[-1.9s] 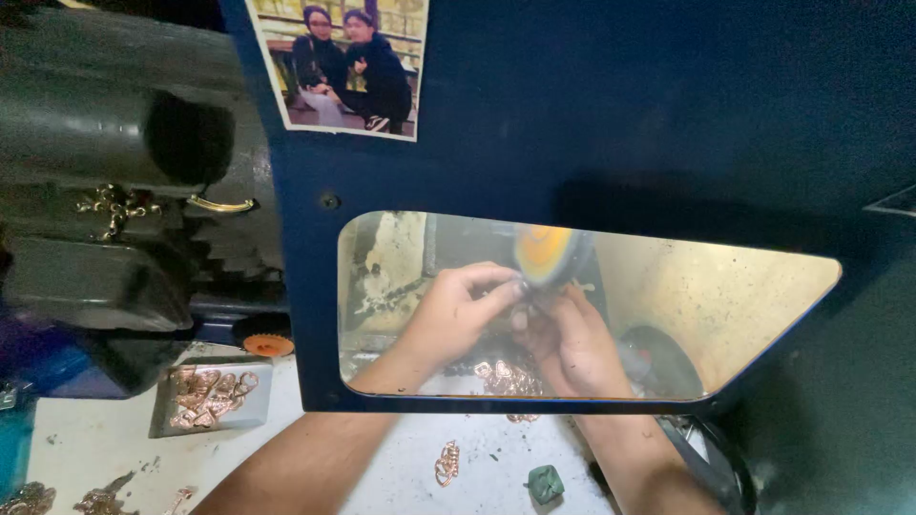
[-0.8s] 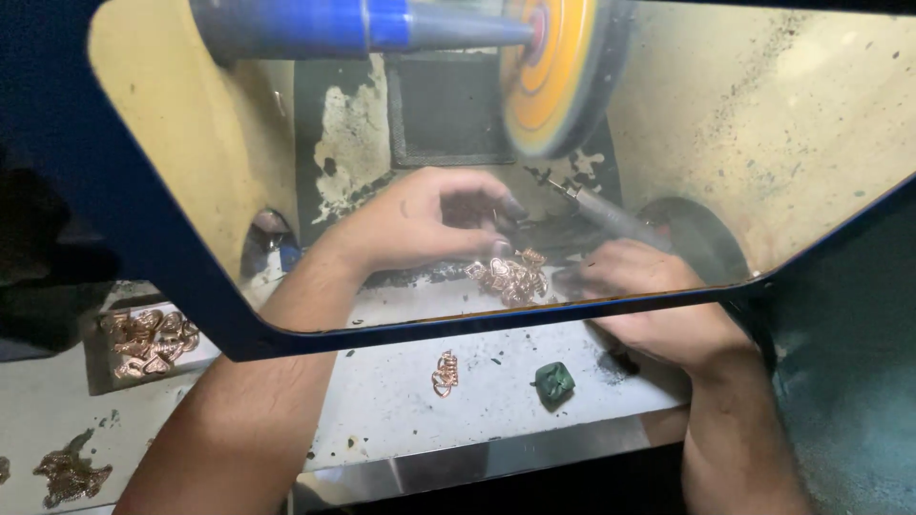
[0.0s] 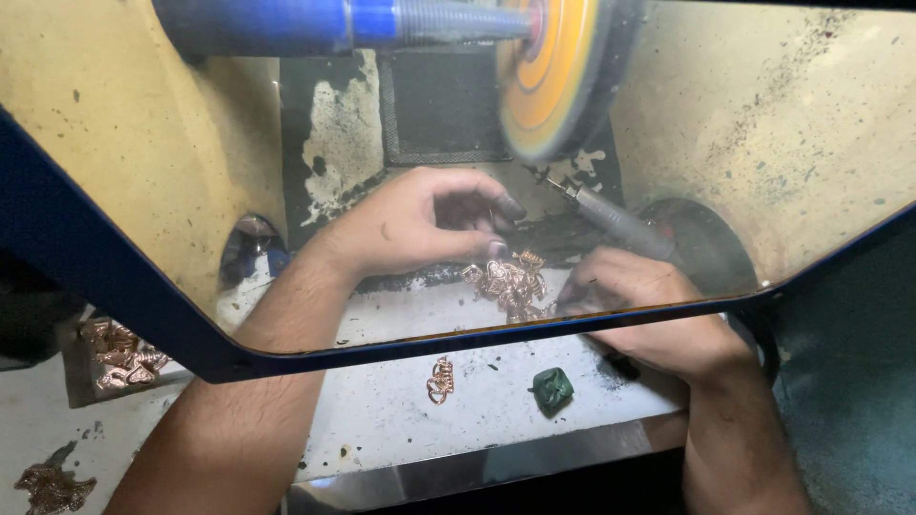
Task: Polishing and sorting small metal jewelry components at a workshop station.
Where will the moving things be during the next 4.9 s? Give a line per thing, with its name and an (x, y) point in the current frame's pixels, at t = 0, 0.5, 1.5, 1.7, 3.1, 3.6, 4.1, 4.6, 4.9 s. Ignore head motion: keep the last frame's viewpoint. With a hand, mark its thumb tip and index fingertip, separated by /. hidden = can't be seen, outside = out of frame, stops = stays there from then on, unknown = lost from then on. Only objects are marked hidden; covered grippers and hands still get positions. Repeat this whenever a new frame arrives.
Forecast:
copper lettered pendant: (444, 373) (444, 373) (469, 366) stops
small copper pendant: (437, 391) (437, 391) hidden hidden (511, 184) (510, 162) stops
left hand: (507, 246)/(520, 213) (506, 243)/(519, 210) (502, 240)/(516, 214) (503, 222)/(512, 208) (503, 190)/(498, 166) (503, 160)/(503, 148) (501, 161)/(496, 146) (504, 167)/(507, 160) (505, 167)/(504, 155)
right hand: (556, 312)/(566, 291) (571, 290)/(566, 288) (468, 357)/(466, 355) (495, 287)/(485, 283) (513, 197)/(512, 191) (522, 169)/(525, 180) stops

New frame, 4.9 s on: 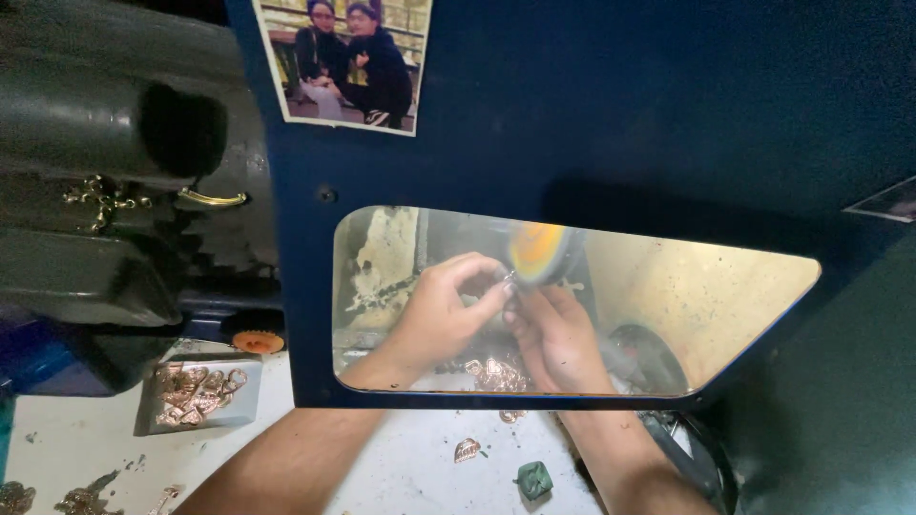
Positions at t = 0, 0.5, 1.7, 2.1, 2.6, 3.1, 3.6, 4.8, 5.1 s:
small copper pendant: (511, 280) (512, 279) (520, 293) (514, 279) (517, 283) (515, 280) (509, 275) (509, 301) (512, 298)
left hand: (513, 283)/(513, 275) (513, 287)/(518, 282) (512, 298)/(514, 289) (518, 287)/(517, 280) (514, 290)/(515, 281) (512, 287)/(512, 273) (509, 276)/(515, 277) (496, 306)/(505, 288) (501, 311)/(505, 305)
right hand: (519, 286)/(526, 294) (522, 286)/(530, 290) (518, 310)/(516, 293) (516, 285)/(514, 283) (513, 291)/(515, 296) (527, 287)/(524, 289) (513, 288)/(513, 289) (513, 313)/(516, 303) (520, 298)/(513, 290)

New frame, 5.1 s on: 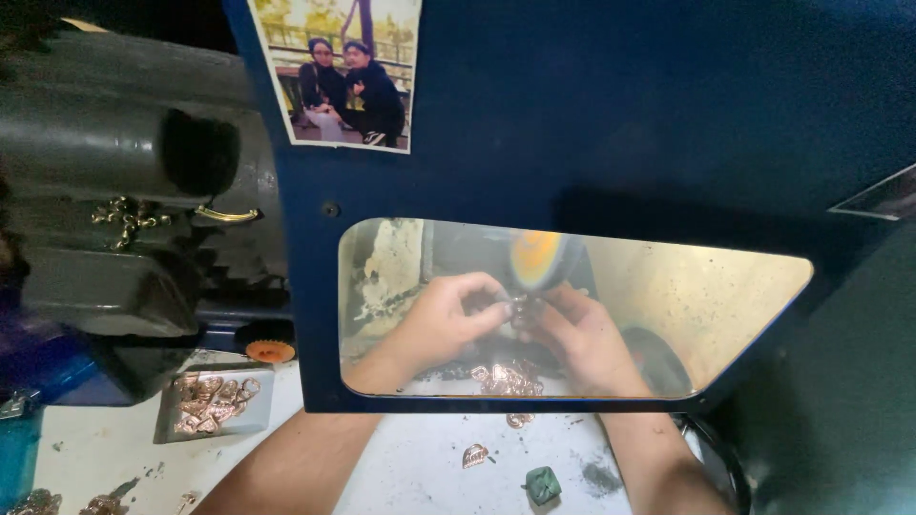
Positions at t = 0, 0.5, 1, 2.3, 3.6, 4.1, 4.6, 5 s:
left hand: (505, 317)/(509, 311) (511, 307)/(513, 288) (510, 296)/(510, 282) (510, 286)/(510, 267) (517, 290)/(516, 279) (516, 294)/(518, 286) (515, 300)/(518, 295) (506, 302)/(515, 293)
right hand: (525, 304)/(518, 297) (512, 311)/(519, 295) (511, 319)/(513, 304) (524, 297)/(526, 309) (529, 297)/(530, 310) (527, 301)/(535, 310) (514, 313)/(528, 298) (515, 307)/(514, 308)

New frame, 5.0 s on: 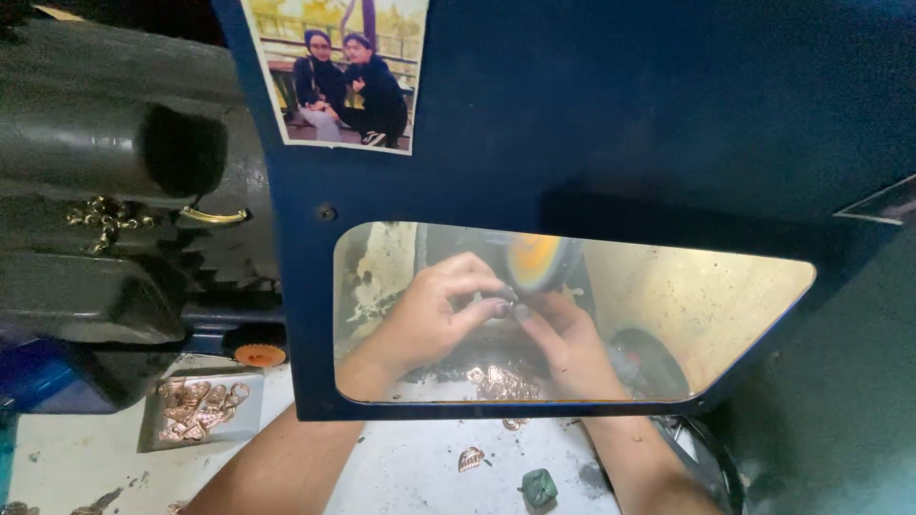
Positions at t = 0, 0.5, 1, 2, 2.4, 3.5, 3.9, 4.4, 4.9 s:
copper lettered pendant: (471, 459) (471, 459) (471, 459) (471, 459) (471, 459) (470, 449) (515, 320) (515, 310) (512, 310)
left hand: (503, 302)/(512, 293) (510, 301)/(517, 290) (514, 296)/(514, 290) (509, 297)/(514, 299) (514, 316)/(503, 317) (471, 262)/(451, 273) (517, 341)/(510, 306) (499, 315)/(508, 301) (507, 309)/(514, 300)
right hand: (512, 307)/(510, 308) (524, 300)/(519, 304) (525, 299)/(538, 309) (521, 300)/(528, 311) (525, 320)/(528, 310) (474, 453)/(474, 448) (517, 324)/(521, 306) (523, 312)/(527, 304) (515, 315)/(523, 304)

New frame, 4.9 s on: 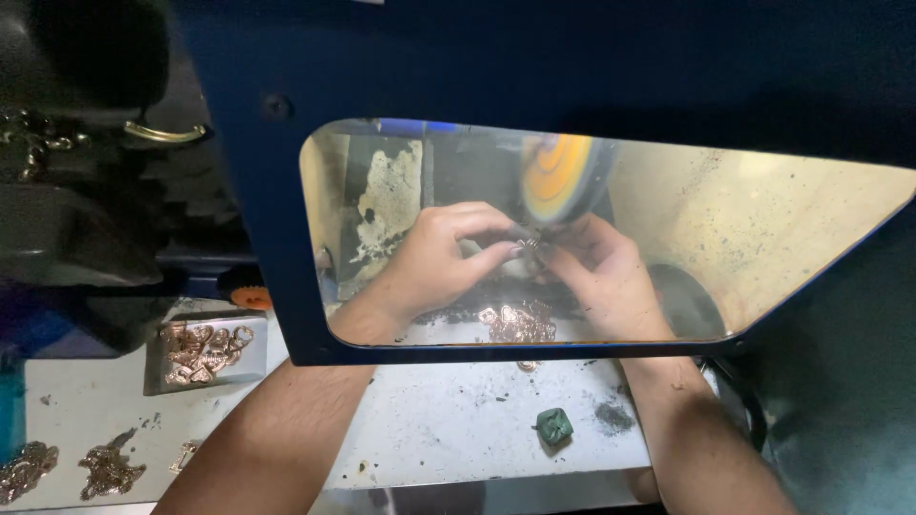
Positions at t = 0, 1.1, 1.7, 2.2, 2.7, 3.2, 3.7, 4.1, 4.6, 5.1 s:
green polishing compound block: (554, 428) (566, 373) (535, 231) (544, 412) (545, 432) stops
copper lettered pendant: (527, 246) (509, 237) (505, 219) (510, 227) (515, 234) (523, 246) (532, 250) (534, 248) (534, 242) (523, 239)
left hand: (521, 245)/(529, 235) (501, 225)/(517, 218) (502, 211)/(506, 195) (512, 224)/(521, 212) (512, 233)/(516, 222) (523, 228)/(525, 216) (536, 240)/(537, 235) (537, 231)/(538, 230) (527, 239)/(533, 228) (520, 231)/(513, 233)
right hand: (530, 252)/(539, 240) (573, 401)/(565, 357) (521, 230)/(524, 226) (545, 436)/(542, 386) (499, 236)/(515, 234) (530, 232)/(523, 230) (534, 237)/(542, 239) (543, 240)/(552, 248) (532, 259)/(545, 244) (516, 253)/(530, 247)

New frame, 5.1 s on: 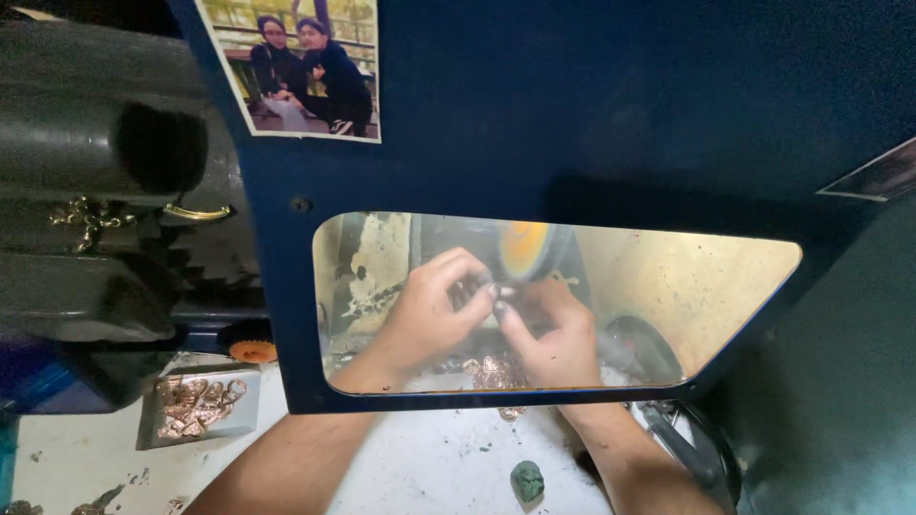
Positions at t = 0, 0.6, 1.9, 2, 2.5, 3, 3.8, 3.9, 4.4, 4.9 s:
left hand: (497, 287)/(492, 289) (502, 295)/(507, 290) (502, 287)/(503, 279) (498, 299)/(501, 282) (499, 295)/(500, 282) (500, 275)/(500, 264) (502, 275)/(499, 270) (503, 277)/(499, 272) (497, 294)/(501, 279) (507, 290)/(506, 279)
right hand: (495, 307)/(508, 301) (503, 304)/(500, 298) (514, 295)/(520, 296) (500, 306)/(503, 308) (494, 308)/(501, 299) (502, 287)/(509, 289) (512, 290)/(513, 293) (515, 286)/(516, 292) (506, 301)/(509, 296) (509, 288)/(513, 292)

